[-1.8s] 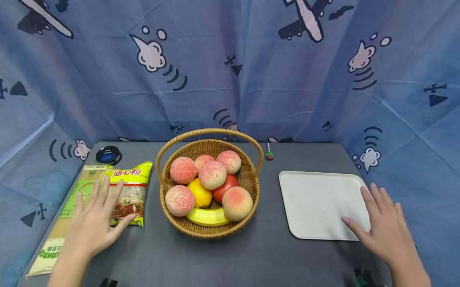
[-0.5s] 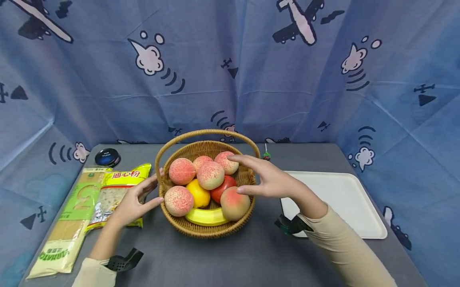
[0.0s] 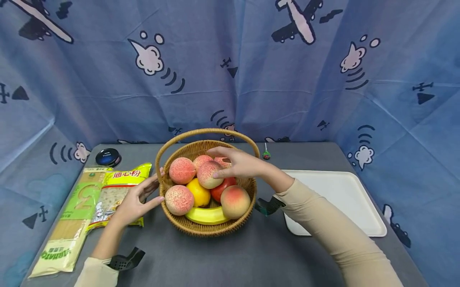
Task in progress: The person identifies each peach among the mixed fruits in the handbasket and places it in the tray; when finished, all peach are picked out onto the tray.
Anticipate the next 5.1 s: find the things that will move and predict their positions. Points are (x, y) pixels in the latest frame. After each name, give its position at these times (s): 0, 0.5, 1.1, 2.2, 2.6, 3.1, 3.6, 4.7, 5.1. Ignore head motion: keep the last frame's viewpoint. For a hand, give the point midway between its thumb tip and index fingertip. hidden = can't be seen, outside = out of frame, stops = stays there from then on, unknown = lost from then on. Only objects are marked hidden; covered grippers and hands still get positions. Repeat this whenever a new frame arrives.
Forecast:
speckled pink peach: (210, 175) (210, 174) (210, 175) (223, 179) (258, 178) (297, 175) (300, 179) (296, 177) (297, 177)
right hand: (218, 164) (215, 164) (216, 171) (230, 177) (268, 176) (305, 173) (307, 177) (309, 173) (307, 172)

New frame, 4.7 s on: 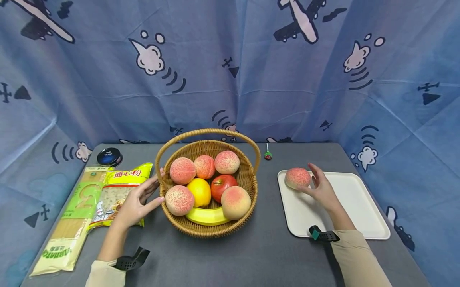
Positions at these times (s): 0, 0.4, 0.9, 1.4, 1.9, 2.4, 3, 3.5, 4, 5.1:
yellow-pink peach: (236, 203) (236, 203) (236, 203) (236, 203) (235, 203) (235, 203) (235, 199) (251, 189) (296, 179) (330, 182)
right hand: (311, 174) (309, 173) (285, 182) (251, 191) (239, 196) (239, 201) (240, 196) (261, 186) (306, 178) (340, 177)

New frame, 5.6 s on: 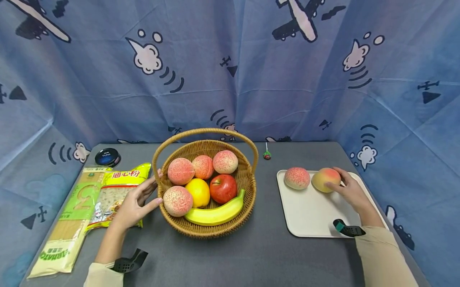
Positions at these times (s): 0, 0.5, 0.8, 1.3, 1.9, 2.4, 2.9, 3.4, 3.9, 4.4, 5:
speckled pink peach: (178, 201) (178, 201) (178, 201) (178, 201) (178, 201) (178, 201) (178, 201) (177, 201) (178, 202) (179, 197) (198, 184)
right hand: (336, 174) (339, 173) (341, 170) (316, 171) (267, 179) (224, 172) (193, 178) (184, 196) (186, 200) (187, 195) (206, 181)

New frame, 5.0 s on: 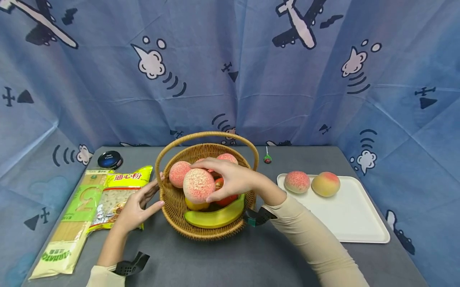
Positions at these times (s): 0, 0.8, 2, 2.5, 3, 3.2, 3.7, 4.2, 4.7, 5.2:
speckled pink peach: (199, 186) (294, 177) (359, 190) (354, 187) stops
right hand: (207, 183) (303, 175) (370, 186) (365, 182) (366, 183) (367, 181) (364, 171) (329, 172) (267, 181) (210, 172)

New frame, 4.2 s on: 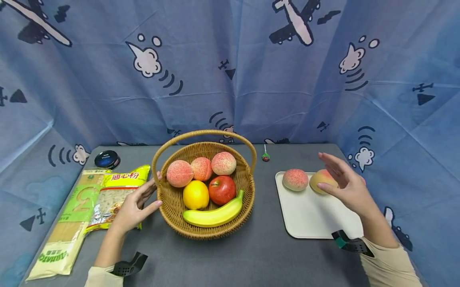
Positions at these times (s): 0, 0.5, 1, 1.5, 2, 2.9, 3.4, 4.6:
speckled pink peach: (180, 174) (180, 174) (180, 174) (180, 174) (179, 174) (182, 170) (211, 178) (303, 209)
right hand: (327, 170) (265, 179) (207, 171) (188, 164) (184, 171) (190, 167) (221, 175) (313, 207)

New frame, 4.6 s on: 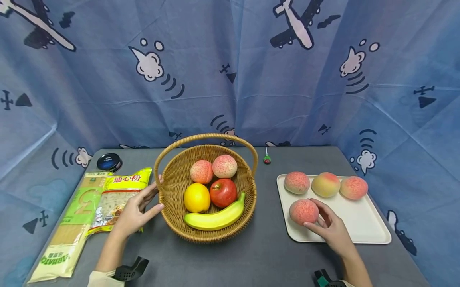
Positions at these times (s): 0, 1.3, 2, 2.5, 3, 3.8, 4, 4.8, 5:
right hand: (314, 209) (318, 203) (261, 190) (223, 160) (222, 156) (228, 164) (229, 165) (225, 164) (223, 161)

